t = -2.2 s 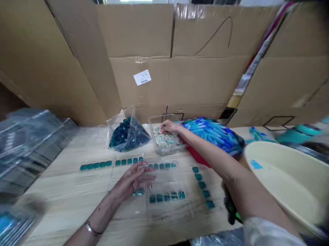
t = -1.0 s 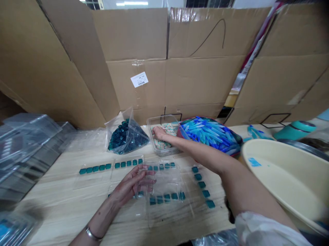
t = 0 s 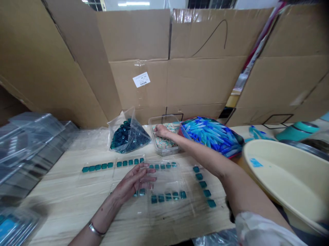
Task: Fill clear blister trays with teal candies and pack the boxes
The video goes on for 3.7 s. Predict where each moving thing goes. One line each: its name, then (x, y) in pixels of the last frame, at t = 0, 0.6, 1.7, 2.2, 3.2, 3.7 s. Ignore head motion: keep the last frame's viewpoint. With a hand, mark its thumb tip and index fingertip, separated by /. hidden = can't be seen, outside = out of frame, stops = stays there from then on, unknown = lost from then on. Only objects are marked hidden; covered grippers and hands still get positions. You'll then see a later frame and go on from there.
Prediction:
clear blister tray: (161, 184) (157, 180) (153, 185) (156, 182) (160, 178) (158, 179)
bunch of small white and green candies: hidden (159, 147) (144, 187) (145, 183) (147, 183) (147, 185)
right hand: (156, 136)/(154, 134) (161, 149)/(159, 143) (146, 188)/(140, 191) (144, 189)/(145, 190) (164, 133)/(163, 132) (148, 183)/(148, 185)

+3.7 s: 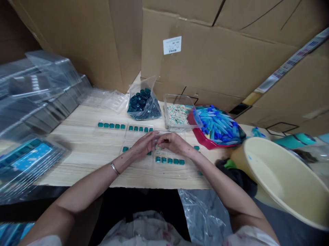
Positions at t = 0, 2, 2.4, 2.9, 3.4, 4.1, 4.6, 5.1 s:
clear blister tray: (169, 145) (178, 154) (181, 160) (172, 160) (169, 160) (166, 177) (82, 194) (77, 192)
small blue sachet: hidden (254, 146) (186, 161) (176, 160) (173, 161) (169, 181) (94, 188) (90, 185)
blue candy tube: hidden hidden hidden hidden hidden (168, 162) (74, 184) (65, 185)
bunch of small white and green candies: (158, 147) (169, 157) (172, 164) (161, 164) (157, 165) (148, 184) (67, 217) (62, 214)
left hand: (156, 134)/(160, 133) (169, 144)/(174, 143) (171, 148)/(175, 146) (159, 150)/(163, 146) (158, 150)/(160, 146) (147, 165)/(153, 161) (53, 207)/(63, 195) (45, 209)/(55, 195)
right hand: (159, 146)/(159, 147) (263, 151)/(262, 151) (211, 135)/(207, 136) unknown

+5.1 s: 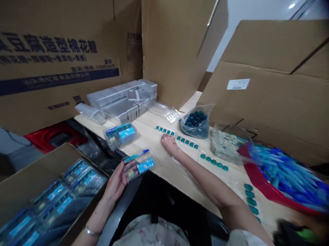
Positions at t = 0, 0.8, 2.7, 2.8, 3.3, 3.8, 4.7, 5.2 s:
clear blister tray: (139, 165) (144, 166) (124, 130) (124, 130) (124, 130) (124, 130) hidden hidden
clear tray with a row of teal candies: (165, 132) (145, 159) (122, 126) (122, 126) (122, 126) (122, 126) hidden hidden
clear blister tray: hidden hidden hidden (170, 111) (198, 147) (218, 166) stops
small blue sachet: (145, 165) (151, 165) (128, 131) (128, 131) (128, 131) (128, 131) hidden hidden
left hand: (126, 164)/(130, 159) (133, 166)/(133, 163) unknown
right hand: (167, 140)/(164, 140) (147, 173)/(144, 178) (200, 165)/(193, 166) (207, 167)/(200, 168) (213, 152)/(214, 142) (239, 150)/(234, 147) (222, 137)/(219, 135) (223, 136)/(223, 135)

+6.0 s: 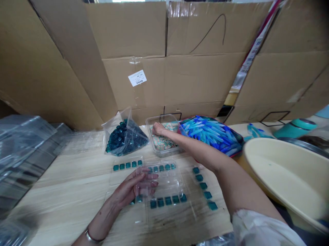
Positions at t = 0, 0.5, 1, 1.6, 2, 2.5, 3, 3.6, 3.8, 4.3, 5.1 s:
clear blister tray: (161, 186) (160, 186) (160, 186) (159, 185) (159, 185) (158, 184) (159, 184) (158, 184) (158, 184) (159, 183) (164, 198)
bunch of small white and green candies: hidden hidden hidden hidden hidden hidden hidden hidden hidden (158, 130) (151, 200)
left hand: (145, 174)/(149, 170) (145, 174)/(149, 170) (144, 174)/(149, 170) (144, 175)/(149, 171) (145, 175)/(149, 171) (144, 175)/(149, 171) (144, 175)/(148, 172) (144, 174)/(148, 171) (144, 174)/(149, 172) (141, 171)/(147, 169) (142, 181)/(156, 182)
right hand: (154, 133)/(153, 132) (160, 132)/(159, 131) (159, 137)/(158, 136) (160, 138)/(158, 135) (161, 141)/(157, 139) (158, 136)/(158, 134) unknown

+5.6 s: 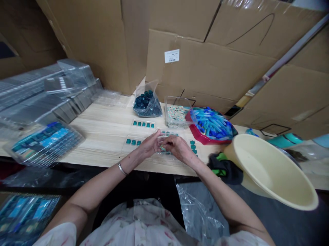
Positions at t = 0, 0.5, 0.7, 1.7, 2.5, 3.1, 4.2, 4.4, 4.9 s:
clear blister tray: (171, 145) (169, 144) (169, 144) (171, 147) (172, 146) (172, 146) (172, 140) (172, 138) (172, 133)
left hand: (160, 130)/(165, 134) (158, 130)/(164, 134) (158, 130)/(163, 134) (161, 133)/(166, 136) (163, 134)/(170, 137) (161, 132)/(168, 135) (162, 130)/(166, 132) (160, 130)/(165, 129) (159, 130)/(163, 128)
right hand: (166, 146)/(162, 147) (163, 148)/(162, 147) (164, 149)/(161, 151) (164, 151)/(160, 151) (162, 152)/(160, 151) (166, 152)/(160, 152) (164, 145)/(160, 146) (166, 144)/(164, 142) (167, 145)/(165, 141)

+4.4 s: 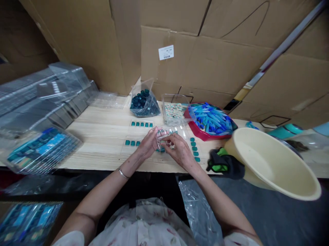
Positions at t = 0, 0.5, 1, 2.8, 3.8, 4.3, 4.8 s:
clear blister tray: (171, 137) (170, 131) (168, 131) (166, 141) hidden hidden (183, 153)
bunch of small white and green candies: (160, 144) hidden hidden (155, 145) hidden hidden (171, 158)
left hand: (158, 129)/(163, 128) (157, 130)/(161, 127) (155, 129)/(159, 127) (154, 130)/(157, 132) unknown
right hand: (165, 144)/(163, 142) (166, 144)/(163, 141) (164, 143)/(164, 142) (206, 109)/(205, 109) (252, 173)/(247, 160) (252, 172)/(244, 160) (258, 147)/(254, 142)

